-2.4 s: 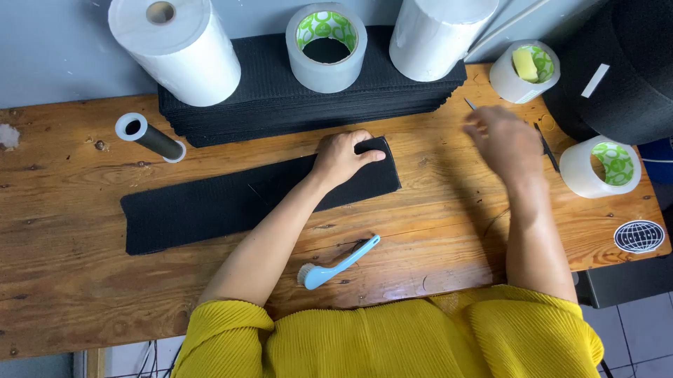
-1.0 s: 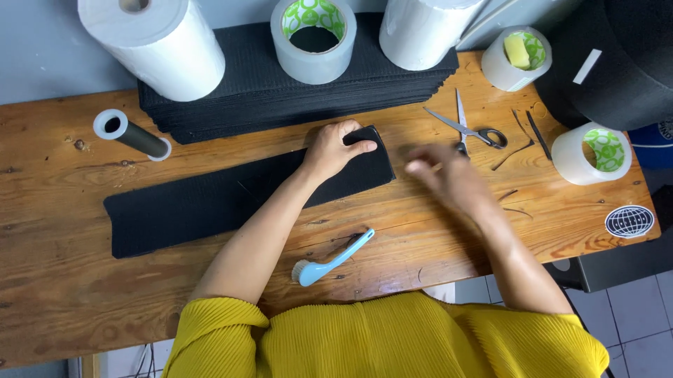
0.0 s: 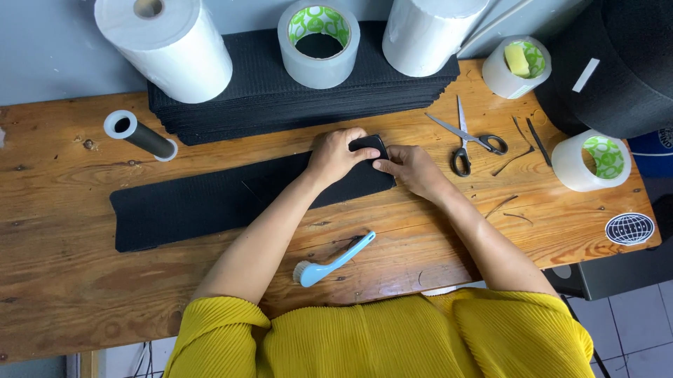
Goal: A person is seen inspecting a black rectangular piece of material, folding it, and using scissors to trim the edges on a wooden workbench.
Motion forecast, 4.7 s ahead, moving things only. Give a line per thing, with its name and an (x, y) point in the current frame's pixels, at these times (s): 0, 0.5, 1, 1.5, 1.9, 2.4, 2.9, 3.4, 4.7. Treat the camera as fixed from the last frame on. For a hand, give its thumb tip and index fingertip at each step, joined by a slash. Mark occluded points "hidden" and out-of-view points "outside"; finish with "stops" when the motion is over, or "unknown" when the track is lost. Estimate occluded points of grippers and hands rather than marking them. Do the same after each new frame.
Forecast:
black fabric strips with embossed logo: (251, 193) (270, 191) (315, 175) (337, 171) (342, 162) (348, 157) (348, 155) (346, 156) (314, 159)
left hand: (375, 148)/(366, 142) (365, 170)/(362, 137) (268, 189)/(263, 165) (223, 197)/(220, 177) (222, 181)/(211, 185) (221, 181)/(211, 167) (216, 171)/(203, 183) (212, 172)/(210, 172) (181, 161)/(179, 172)
right hand: (377, 166)/(383, 171) (388, 161)/(398, 171) (425, 142)/(426, 147) (446, 135)/(446, 136) (458, 131)/(458, 135) (463, 127)/(465, 130) (464, 127)/(460, 123) (462, 128)/(458, 127) (438, 144)/(447, 149)

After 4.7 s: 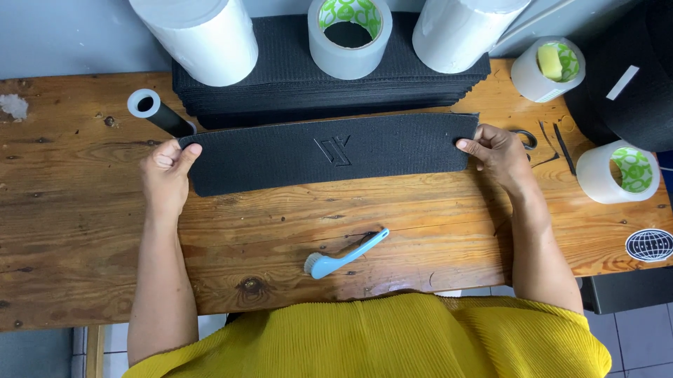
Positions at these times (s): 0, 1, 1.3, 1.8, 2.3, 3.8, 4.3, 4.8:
black fabric strips with embossed logo: (332, 150) (331, 151) (331, 151) (331, 152) (332, 152) (332, 154) (353, 151) (367, 151)
left hand: (199, 143)/(197, 155) (200, 146)/(188, 167) (200, 147)/(187, 165) (199, 147)/(191, 162) (201, 148)/(189, 165) (200, 148)/(191, 160) (222, 150)/(202, 168) (232, 150)/(232, 159)
right hand: (461, 144)/(470, 150) (458, 145)/(472, 155) (460, 143)/(473, 154) (463, 144)/(475, 153) (461, 142)/(470, 150) (453, 145)/(456, 121) (481, 138)/(487, 132) (496, 136)/(517, 136)

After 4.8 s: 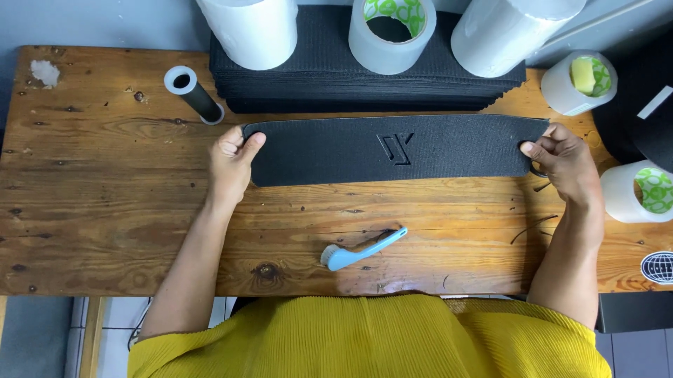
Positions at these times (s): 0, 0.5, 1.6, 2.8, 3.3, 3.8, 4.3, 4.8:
black fabric strips with embossed logo: (395, 148) (390, 153) (370, 145) (412, 128) (462, 95) (339, 162) (305, 185) (302, 179)
left hand: (262, 135)/(261, 145) (253, 133)/(254, 133) (240, 128)/(250, 122) (401, 160)/(390, 141) (382, 125)/(370, 113) (270, 167)/(276, 150) (251, 187)/(247, 167) (249, 180)/(250, 150)
right hand: (525, 146)/(547, 147) (511, 153)/(514, 147) (498, 142)/(515, 114) (436, 71)/(451, 104) outside/(667, 54) (465, 147)/(476, 131) (424, 173)/(421, 163) (416, 175)/(414, 170)

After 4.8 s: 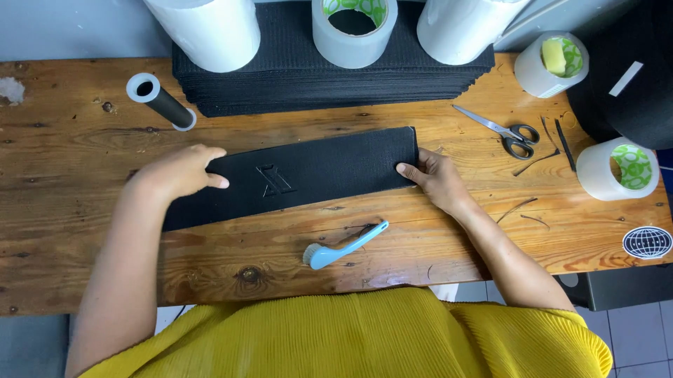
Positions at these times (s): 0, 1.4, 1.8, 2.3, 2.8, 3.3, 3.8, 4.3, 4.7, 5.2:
black fabric strips with embossed logo: (278, 178) (299, 173) (298, 165) (298, 164) (275, 179) stops
left hand: (224, 184)/(223, 154) (313, 167)/(309, 133) (237, 178)/(228, 160) (233, 176)/(221, 166) (220, 186)/(204, 154) (367, 142)/(362, 109) (403, 134)/(397, 135) (402, 138)/(391, 136) (398, 133)/(386, 133) (397, 132)/(386, 129)
right hand: (392, 165)/(391, 160) (414, 152)/(411, 146) (426, 147)/(425, 137) (427, 152)/(430, 148) (407, 174)/(403, 169) (400, 175)/(408, 177) (398, 172)/(402, 173) (408, 174)/(412, 176) (405, 177)/(409, 179) (410, 171)/(409, 138)

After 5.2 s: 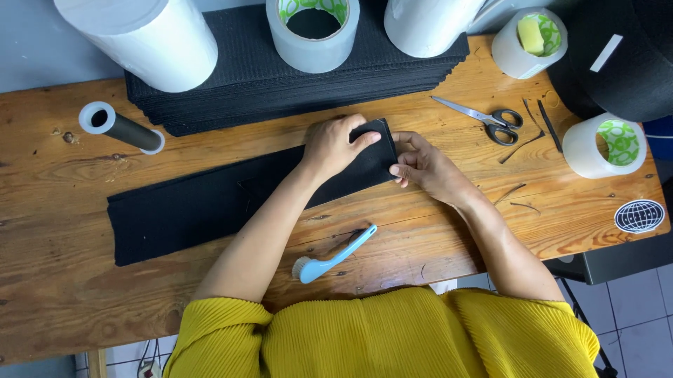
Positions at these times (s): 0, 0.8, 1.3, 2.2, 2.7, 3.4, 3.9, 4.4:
left hand: (376, 133)/(365, 129) (377, 141)/(365, 132) (373, 136)/(362, 129) (371, 121)/(360, 126) (375, 127)/(362, 125) (374, 124)/(362, 127) (368, 119)/(362, 122) (374, 127)/(356, 127)
right hand: (393, 171)/(389, 136) (387, 176)/(385, 163) (385, 174)/(384, 162) (389, 171)/(395, 132) (382, 166)/(384, 166) (378, 161)/(379, 160) stops

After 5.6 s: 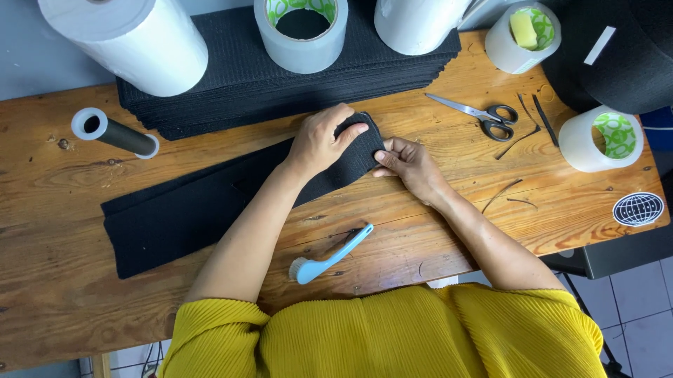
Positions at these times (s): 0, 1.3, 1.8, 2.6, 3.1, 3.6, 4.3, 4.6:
black-handled scissors: (480, 114) (482, 114) (460, 129) (403, 173) (396, 165) stops
right hand: (376, 153)/(370, 153) (515, 128)/(511, 116) (470, 149)/(483, 141) (409, 192)/(404, 197) (398, 190)/(398, 188) (400, 184)/(398, 186) (395, 187)/(397, 185) (394, 190)/(400, 187)

